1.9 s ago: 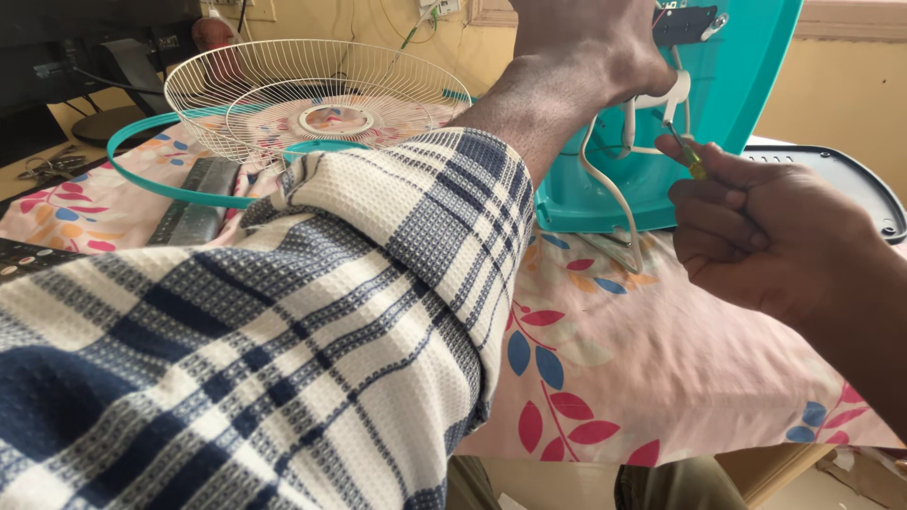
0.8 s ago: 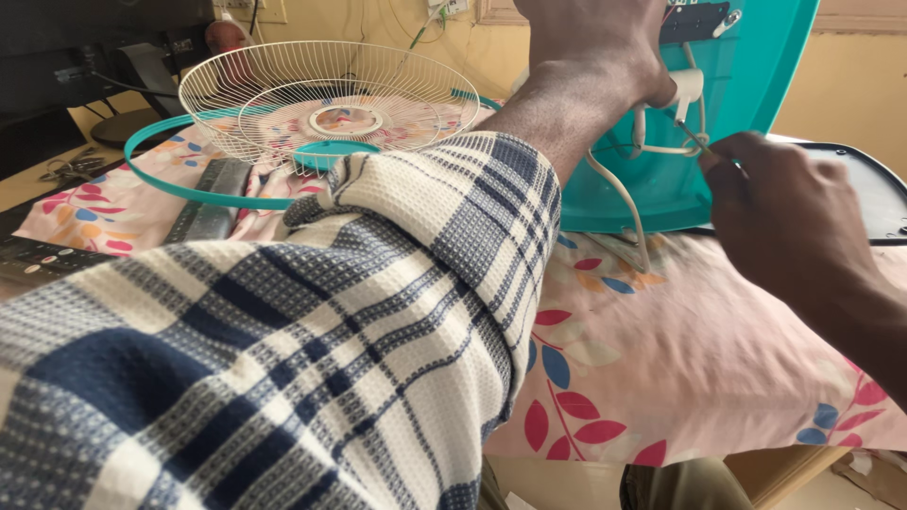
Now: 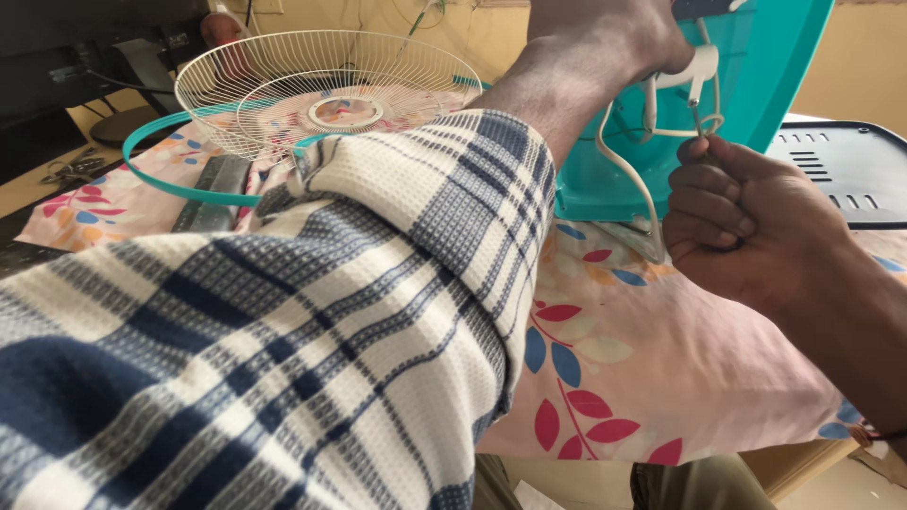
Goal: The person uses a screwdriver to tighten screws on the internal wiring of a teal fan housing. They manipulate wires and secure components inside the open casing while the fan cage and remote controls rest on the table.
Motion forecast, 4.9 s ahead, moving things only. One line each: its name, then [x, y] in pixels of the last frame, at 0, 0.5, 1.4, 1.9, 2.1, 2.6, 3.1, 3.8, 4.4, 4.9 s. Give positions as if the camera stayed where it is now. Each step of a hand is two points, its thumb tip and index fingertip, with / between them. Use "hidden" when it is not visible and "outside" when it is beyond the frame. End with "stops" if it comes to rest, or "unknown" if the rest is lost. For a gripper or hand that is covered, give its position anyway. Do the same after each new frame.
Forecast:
yellow-handled screwdriver: [704, 146] [718, 159] [703, 130] [708, 149] [710, 149] [723, 162] [713, 143] [725, 161] [728, 155] [703, 124]
left hand: [674, 50]/[654, 23] [668, 58]/[648, 15] [663, 43]/outside [657, 41]/[641, 2] [654, 42]/[643, 1] [666, 44]/[646, 3] [668, 46]/[641, 7] [664, 42]/[641, 5] [651, 42]/outside [651, 40]/outside
right hand: [709, 138]/[707, 152] [721, 127]/[714, 146] [702, 123]/[689, 163] [701, 120]/[705, 142] [703, 131]/[721, 136] [709, 125]/[712, 147] [711, 126]/[683, 162] [716, 131]/[735, 127] [751, 90]/[743, 126] [695, 131]/[708, 149]

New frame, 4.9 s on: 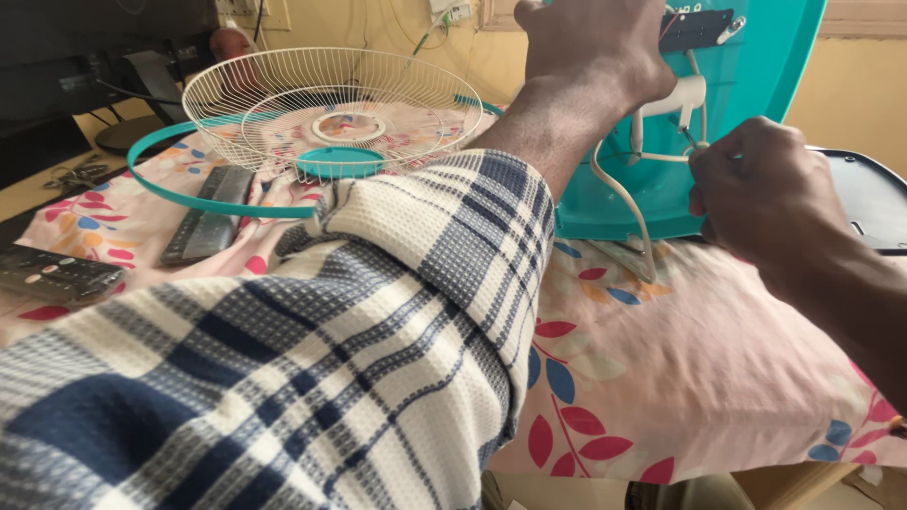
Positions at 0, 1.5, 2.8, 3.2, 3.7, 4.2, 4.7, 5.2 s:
yellow-handled screwdriver: [701, 149] [762, 203] [715, 258] [759, 253] stops
teal fan housing: [690, 109] [685, 104] [663, 106] [667, 105] [669, 100] [683, 101] stops
black vented base plate: [853, 195] [853, 195] [853, 195] [853, 195] [836, 198] [859, 201] [842, 207] [816, 210]
left hand: [652, 68]/[646, 16] [662, 107]/outside [550, 188]/[512, 147] [558, 195]/[529, 159] [552, 195]/[524, 164] [519, 168]/[512, 153] [649, 222]/[630, 243] [600, 195]/[596, 243]
right hand: [693, 156]/[706, 174] [756, 156]/[724, 180] [720, 251]/[717, 240] [826, 219]/[829, 207] [889, 236]/outside [897, 231]/[896, 228] [874, 232]/[877, 244] [889, 263]/[878, 318]

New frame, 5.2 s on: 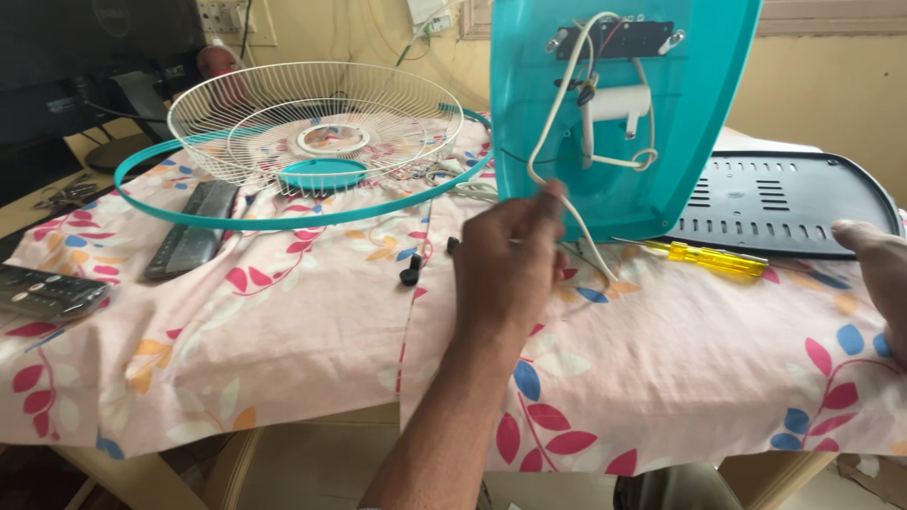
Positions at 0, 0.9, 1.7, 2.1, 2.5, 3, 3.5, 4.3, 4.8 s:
teal fan housing: [615, 108] [615, 69] [636, 37] [634, 37] [641, 37] [642, 34] [640, 38] [652, 32] [652, 31]
black vented base plate: [768, 203] [789, 196] stops
white power cord: [550, 187] [577, 118] [577, 118] [612, 106] [669, 90] [652, 100] [653, 109] [671, 45] hidden
left hand: [557, 195]/[559, 241] [492, 141]/[486, 145] [572, 242]/[547, 212] [646, 218]/[640, 226] [679, 218]/[662, 225] [622, 226]/[614, 235] [677, 248]/[650, 242] outside/[663, 13] outside/[610, 1]
right hand: [842, 251]/[836, 304] [678, 191]/[680, 171] [714, 148]/[690, 141] [723, 146]/[698, 145] [730, 147]/[709, 146] [733, 145]/[704, 142] [731, 144]/[706, 139] [728, 143]/[703, 140] [725, 143]/[697, 141]

